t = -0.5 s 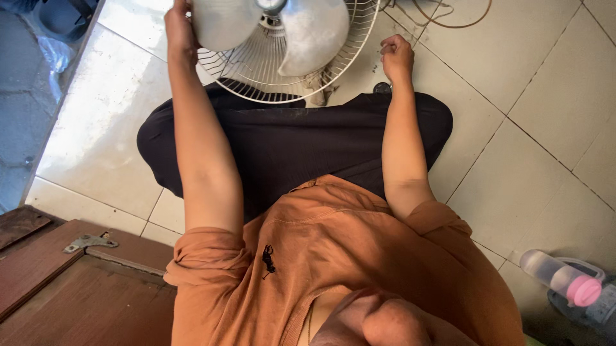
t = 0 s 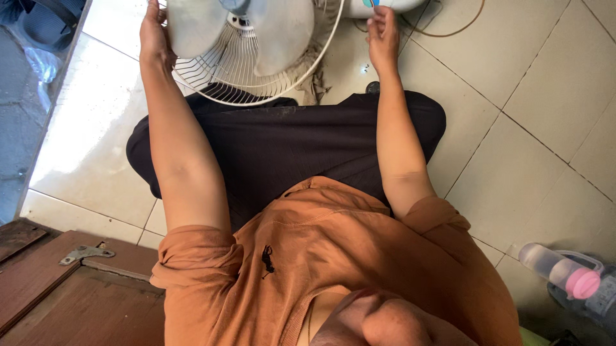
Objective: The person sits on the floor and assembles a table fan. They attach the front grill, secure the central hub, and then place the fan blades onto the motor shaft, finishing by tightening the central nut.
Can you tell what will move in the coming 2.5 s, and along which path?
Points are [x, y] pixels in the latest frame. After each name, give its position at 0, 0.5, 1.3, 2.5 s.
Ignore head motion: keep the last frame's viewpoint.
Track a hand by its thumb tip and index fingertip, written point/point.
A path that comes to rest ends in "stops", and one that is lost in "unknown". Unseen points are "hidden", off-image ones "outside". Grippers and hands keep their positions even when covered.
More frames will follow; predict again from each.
white table fan with wire grill and translucent blades: [244, 27] [255, 32] [271, 38] [276, 39]
black round fan hub nut: [372, 88] [363, 68] [336, 9] [264, 10]
left hand: [151, 1]/[175, 7] [160, 1]/[178, 6] [170, 1]/[185, 17] [177, 1]/[189, 16]
right hand: [371, 22]/[375, 11] [364, 91]/[382, 64] [335, 25]/outside [267, 19]/outside

